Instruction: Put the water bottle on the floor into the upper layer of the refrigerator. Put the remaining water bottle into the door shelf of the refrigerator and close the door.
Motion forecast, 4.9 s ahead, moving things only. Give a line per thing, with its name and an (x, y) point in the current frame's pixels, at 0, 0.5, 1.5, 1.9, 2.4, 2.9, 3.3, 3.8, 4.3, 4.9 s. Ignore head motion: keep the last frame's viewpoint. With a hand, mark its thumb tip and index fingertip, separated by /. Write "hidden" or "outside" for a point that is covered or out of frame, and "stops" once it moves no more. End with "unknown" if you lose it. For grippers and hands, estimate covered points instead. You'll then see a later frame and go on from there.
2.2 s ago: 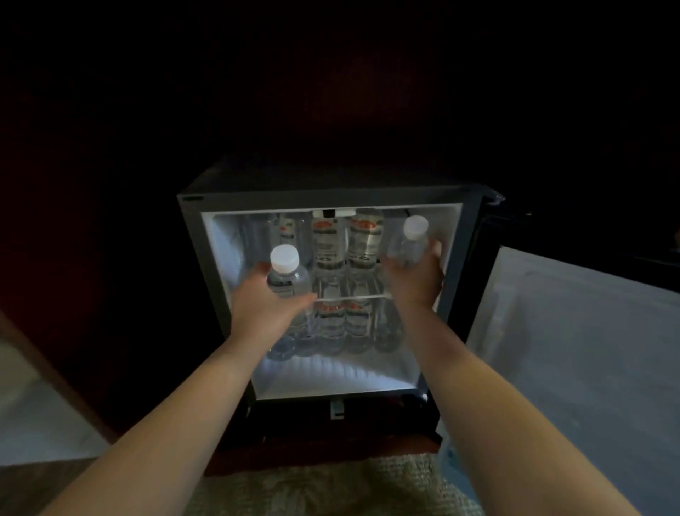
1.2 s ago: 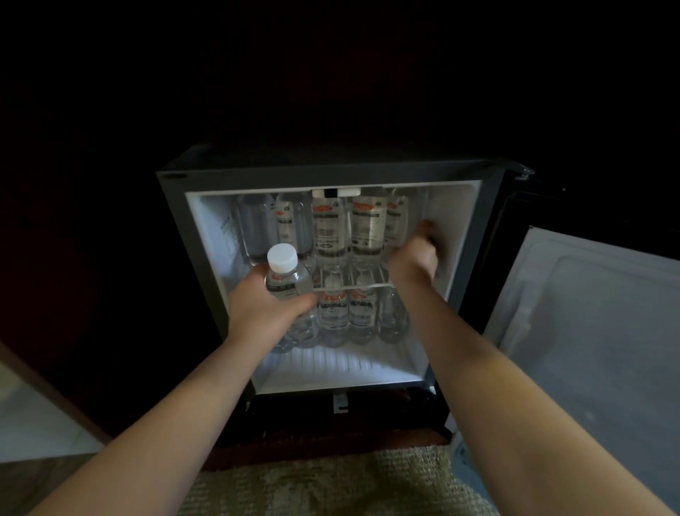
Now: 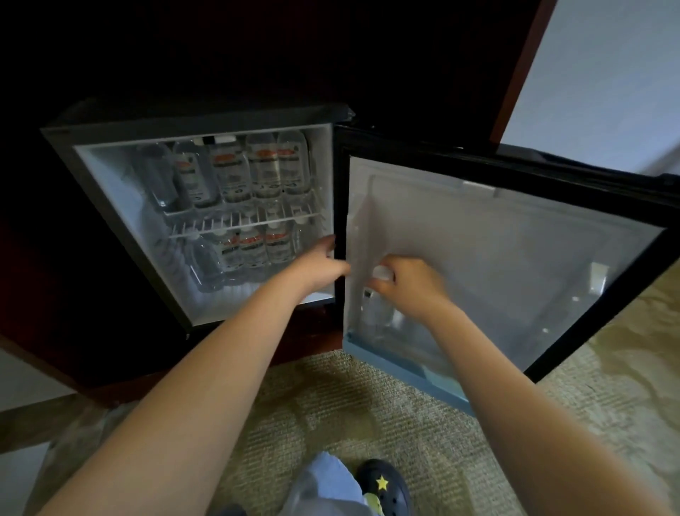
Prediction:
clear water bottle with white cap: (376, 301) (368, 314) stops
left hand: (353, 269)/(341, 235) (351, 259)/(352, 240) outside outside outside outside outside outside unknown
right hand: (365, 275)/(377, 266) (358, 294)/(372, 288) outside outside outside outside outside outside outside outside

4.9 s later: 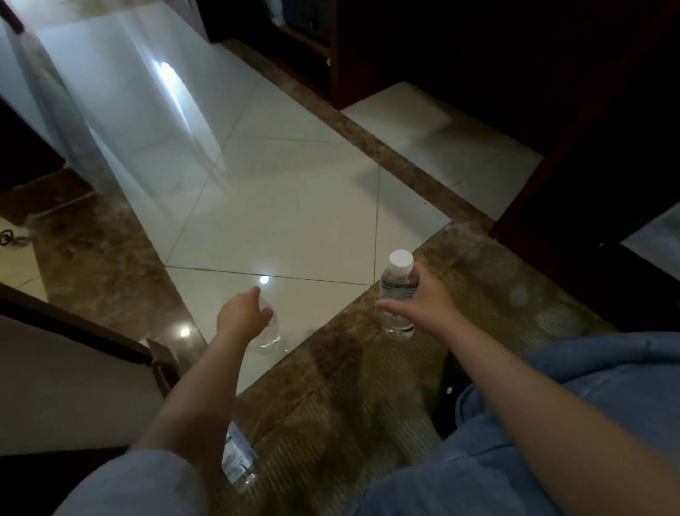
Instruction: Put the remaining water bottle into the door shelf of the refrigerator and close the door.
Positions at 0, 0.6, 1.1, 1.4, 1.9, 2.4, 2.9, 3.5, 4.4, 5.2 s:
clear water bottle with white cap: (398, 296) (579, 230) outside outside outside outside outside stops
clear water bottle with white cap: (265, 323) (473, 239) outside outside outside outside outside outside outside outside
left hand: (269, 305)/(256, 292) (456, 216)/(441, 206) outside outside outside outside outside outside outside outside/(661, 237)
right hand: (375, 302)/(396, 270) (554, 217)/(591, 192) outside outside outside outside outside outside outside outside

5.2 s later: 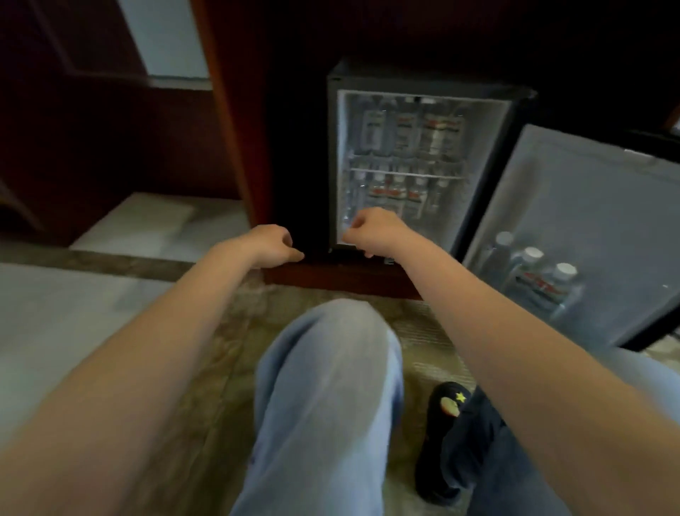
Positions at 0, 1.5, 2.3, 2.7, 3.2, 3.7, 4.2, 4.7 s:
clear water bottle with white cap: hidden outside (105, 459) (138, 346) (324, 179) (567, 225) (615, 298) (591, 308)
left hand: (307, 253)/(292, 249) outside (102, 481)/(64, 468) (156, 370)/(110, 348) (341, 209)/(317, 191) (477, 256)/(447, 242) (535, 240)/(514, 223) (640, 193)/(638, 138)
right hand: (341, 233)/(352, 241) (152, 510)/(158, 486) (57, 447)/(107, 395) (76, 319)/(102, 304) (324, 131)/(328, 134) (568, 192)/(579, 191) (607, 268)/(620, 265) (586, 294)/(602, 285)

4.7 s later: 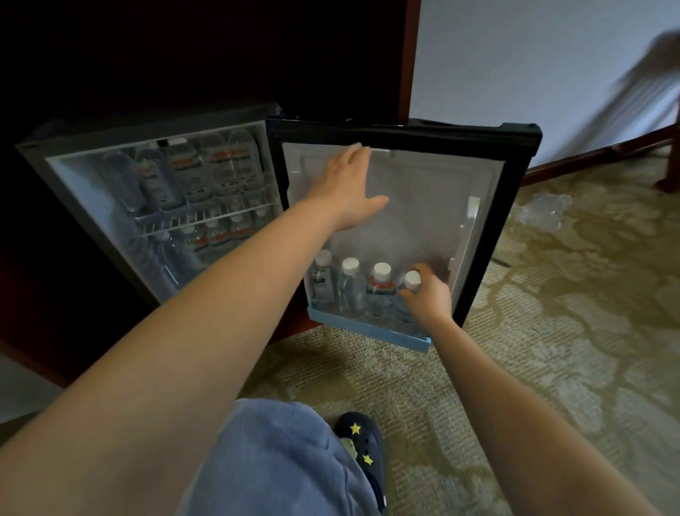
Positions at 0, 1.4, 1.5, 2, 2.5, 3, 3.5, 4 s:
clear water bottle with white cap: (408, 303) (412, 328) (412, 328) (412, 328) hidden hidden hidden hidden
mini fridge door: (391, 229) (379, 251) (373, 257) (334, 299) (273, 350) (222, 313) (196, 263) (205, 225)
left hand: (384, 193)/(363, 139) (391, 162)/(375, 135) (385, 172)/(367, 144) (320, 277)/(300, 215) (232, 336)/(203, 258) (92, 252)/(65, 233) (20, 231)/outside (19, 185)/(14, 149)
right hand: (403, 287)/(413, 271) (442, 157)/(481, 141) (437, 164)/(477, 149) (376, 211)/(401, 156) (192, 253)/(228, 163) (200, 232)/(163, 164) (128, 230)/(90, 164) (99, 195)/(88, 141)

